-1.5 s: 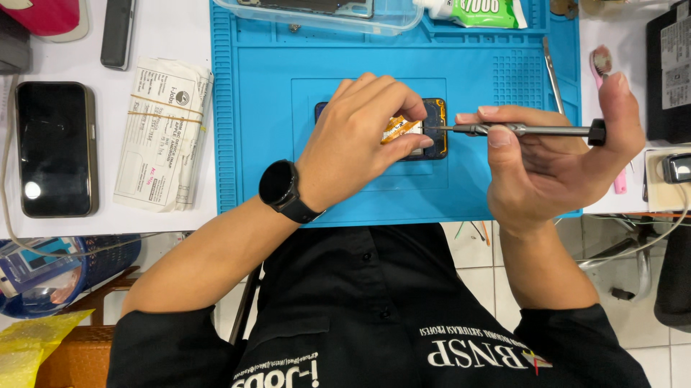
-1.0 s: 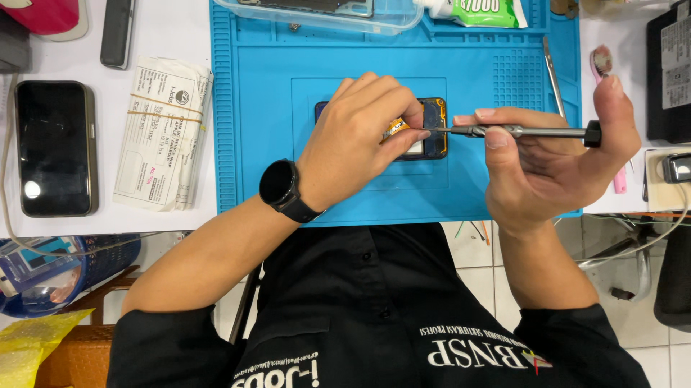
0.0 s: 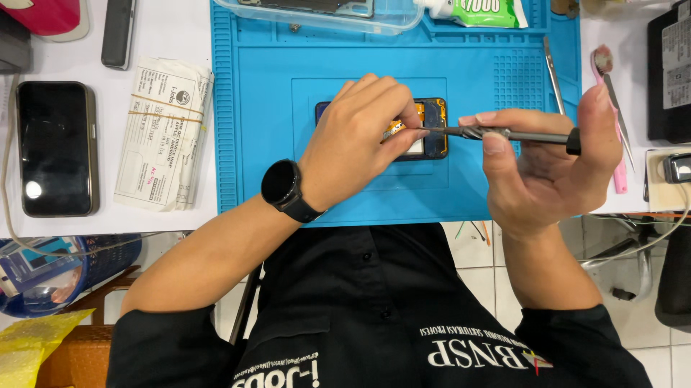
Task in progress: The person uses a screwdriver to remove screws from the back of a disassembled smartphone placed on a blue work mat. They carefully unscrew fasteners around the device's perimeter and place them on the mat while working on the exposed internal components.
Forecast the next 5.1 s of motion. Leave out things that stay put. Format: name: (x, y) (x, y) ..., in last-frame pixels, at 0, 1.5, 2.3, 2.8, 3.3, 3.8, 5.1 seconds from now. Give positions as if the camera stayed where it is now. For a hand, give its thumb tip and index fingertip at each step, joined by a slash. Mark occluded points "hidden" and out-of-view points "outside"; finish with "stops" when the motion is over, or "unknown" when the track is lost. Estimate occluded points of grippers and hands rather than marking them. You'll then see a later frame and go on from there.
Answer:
metal precision screwdriver: (505, 135) (513, 134) (511, 131) (516, 120) (510, 119) (509, 121) (504, 121)
left hand: (418, 128)/(406, 131) (425, 135)/(411, 138) (436, 153)/(425, 128) (431, 182)/(454, 129) (428, 181)/(449, 126) stops
right hand: (497, 128)/(593, 102) (511, 127)/(604, 95) (485, 125)/(586, 86) (499, 112)/(571, 76) (497, 108)/(561, 74) (496, 110)/(559, 78) (492, 113)/(550, 82)

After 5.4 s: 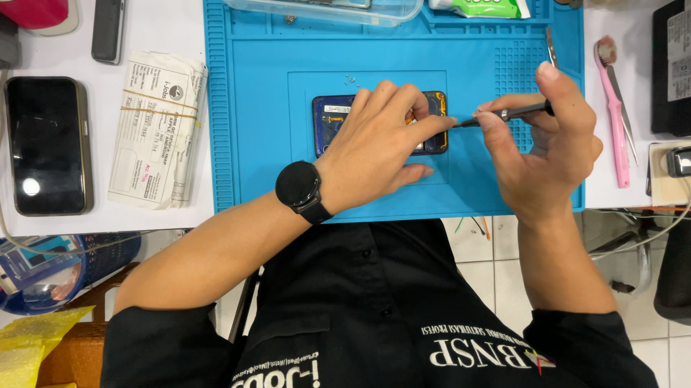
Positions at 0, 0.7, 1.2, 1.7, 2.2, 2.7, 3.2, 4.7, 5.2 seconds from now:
metal precision screwdriver: (503, 114) (489, 113) (491, 110) (486, 108) (490, 113) (465, 129) (464, 121) (487, 103) (502, 91)
left hand: (429, 176)/(451, 121) (428, 141)/(443, 102) (332, 74)/(340, 66) (348, 67)/(349, 74) (354, 59)/(343, 71) (410, 108)/(394, 124) (412, 109)/(399, 123) (422, 108)/(394, 128) (420, 107)/(392, 129)
right hand: (487, 103)/(545, 76) (497, 101)/(497, 72) (481, 96)/(501, 73) (489, 96)/(486, 71) (478, 126)/(520, 118) (512, 128)/(514, 147) (469, 114)/(541, 113) (469, 124)/(491, 99) (472, 107)/(516, 102)

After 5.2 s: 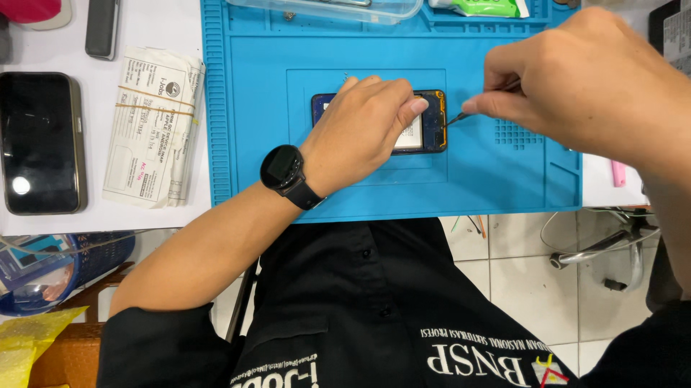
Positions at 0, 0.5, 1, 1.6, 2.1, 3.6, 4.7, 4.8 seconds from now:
metal precision screwdriver: (503, 88) (508, 102) (490, 109) (477, 109) (502, 127) (482, 133) (492, 129) (489, 133)
left hand: (422, 104)/(393, 126) (409, 85)/(382, 113) (405, 75)/(393, 124) (408, 79)/(398, 128) (419, 98)/(427, 109) (399, 157)/(400, 120) stops
right hand: (473, 105)/(517, 99) (494, 102)/(504, 94) (479, 118)/(500, 105) (477, 106)/(486, 107) (476, 125)/(495, 128) (471, 147)/(523, 141) (468, 142)/(540, 142) (470, 154)/(514, 135)

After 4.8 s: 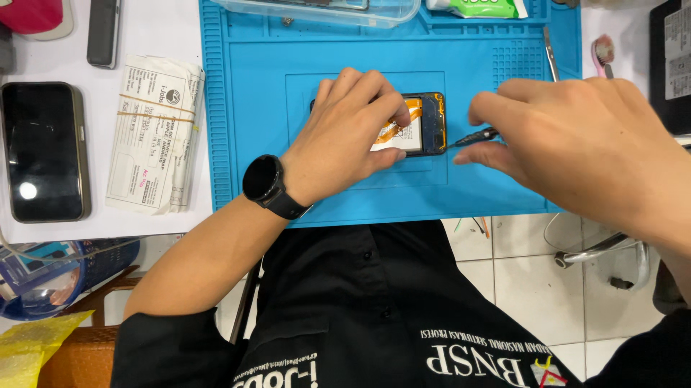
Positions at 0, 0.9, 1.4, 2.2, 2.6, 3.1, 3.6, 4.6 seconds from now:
metal precision screwdriver: (488, 134) (493, 130) (493, 132) (505, 111) (438, 71) (451, 66) (461, 56) (476, 51)
left hand: (399, 157)/(401, 122) (399, 156)/(401, 123) (398, 157)/(401, 123) (312, 50)/(324, 41) (338, 76)/(343, 77) (325, 67)/(343, 91) (346, 53)/(342, 63) (373, 42)/(379, 71)
right hand: (469, 155)/(513, 136) (472, 146)/(514, 142) (470, 142)/(534, 146) (488, 117)/(494, 107) (432, 71)/(441, 64) (446, 62)/(454, 60) (463, 48)/(470, 53) (492, 48)/(490, 42)

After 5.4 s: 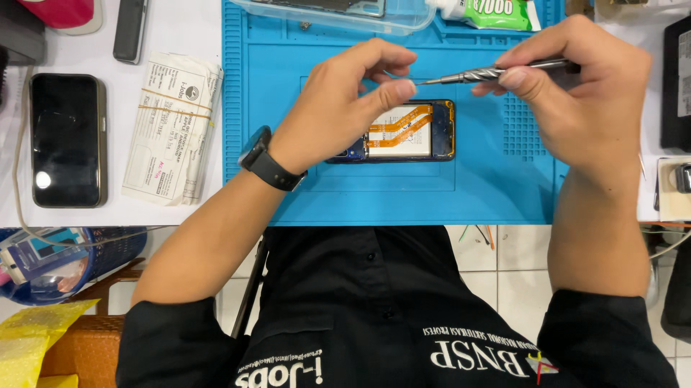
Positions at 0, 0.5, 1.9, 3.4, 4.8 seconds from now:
metal precision screwdriver: (494, 73) (501, 106) (461, 107) (491, 91) (500, 81)
left hand: (412, 88)/(411, 62) (410, 167)/(426, 103) (350, 68)/(355, 80) (384, 61)/(372, 81) (390, 55)/(387, 96)
right hand: (500, 63)/(510, 63) (497, 101)/(506, 103) (459, 100)/(523, 88) (465, 120)/(492, 76) (482, 82)/(503, 68)

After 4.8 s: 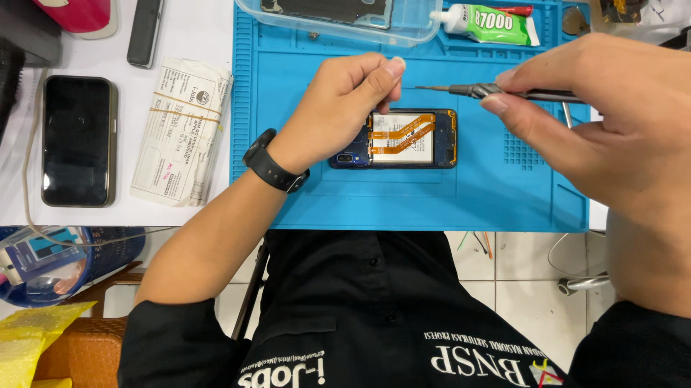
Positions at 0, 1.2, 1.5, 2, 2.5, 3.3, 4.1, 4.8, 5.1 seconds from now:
metal precision screwdriver: (501, 92) (497, 94) (510, 109) (497, 129) (485, 129) (480, 116) (468, 123) stops
left hand: (396, 65)/(393, 104) (365, 61)/(365, 70) (364, 91)/(363, 85) (365, 78)/(358, 83) (377, 75)/(358, 85) (385, 67)/(365, 87) (392, 71)/(375, 83) (392, 67)/(375, 92) (392, 68)/(374, 95)
right hand: (484, 92)/(504, 79) (484, 88)/(497, 82) (500, 105)/(514, 104) (495, 128)/(508, 124) (492, 130)/(498, 124) (485, 129)/(481, 123) (463, 115)/(529, 119) (468, 109)/(518, 117) (467, 116)/(515, 117)

